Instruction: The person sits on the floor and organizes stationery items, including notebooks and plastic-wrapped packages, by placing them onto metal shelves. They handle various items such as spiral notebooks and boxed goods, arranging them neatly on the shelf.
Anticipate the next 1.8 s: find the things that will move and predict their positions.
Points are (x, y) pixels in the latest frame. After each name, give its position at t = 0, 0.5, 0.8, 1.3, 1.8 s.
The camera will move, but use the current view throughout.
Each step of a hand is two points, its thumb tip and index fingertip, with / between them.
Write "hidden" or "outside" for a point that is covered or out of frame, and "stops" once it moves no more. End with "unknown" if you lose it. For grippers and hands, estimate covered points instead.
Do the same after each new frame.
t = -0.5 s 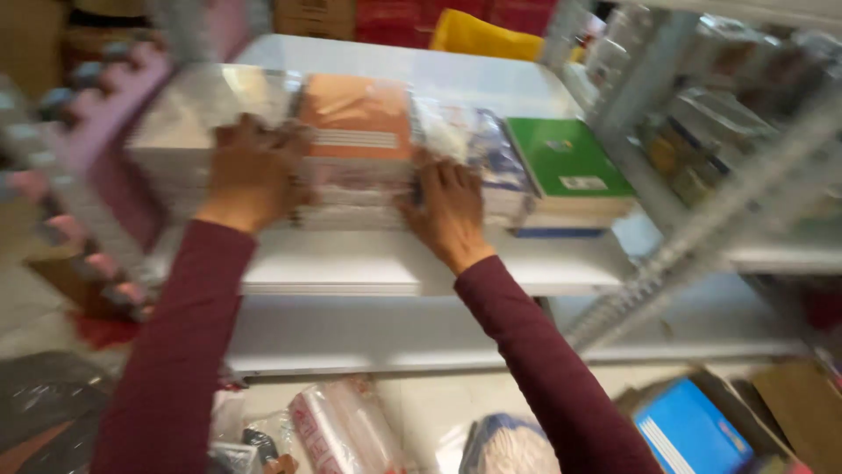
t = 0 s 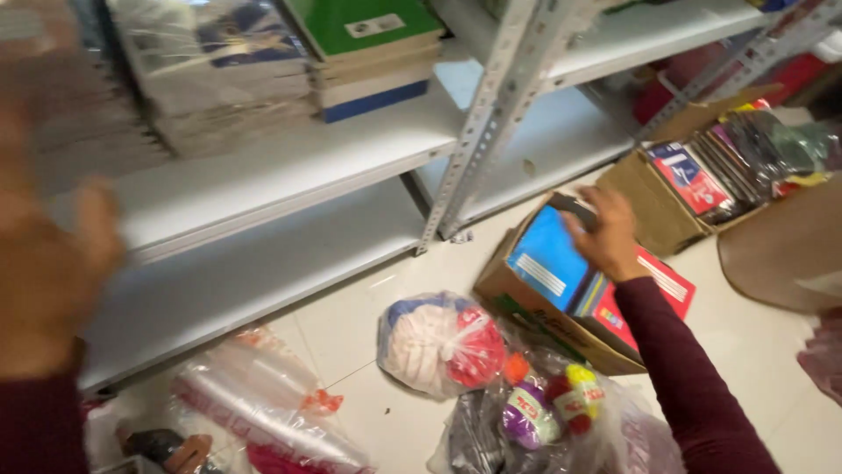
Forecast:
pack of notebooks with red cover: (639, 300) (638, 303) (609, 293) (589, 280) (562, 254)
left hand: (147, 230)/(100, 149) (391, 338)/(387, 281) (404, 354)/(402, 294) (406, 385)/(404, 326) (425, 395)/(427, 340)
right hand: (563, 221)/(577, 195) (659, 279)/(705, 290) (658, 268)/(675, 280) (612, 283)/(600, 287) (580, 260)/(580, 264)

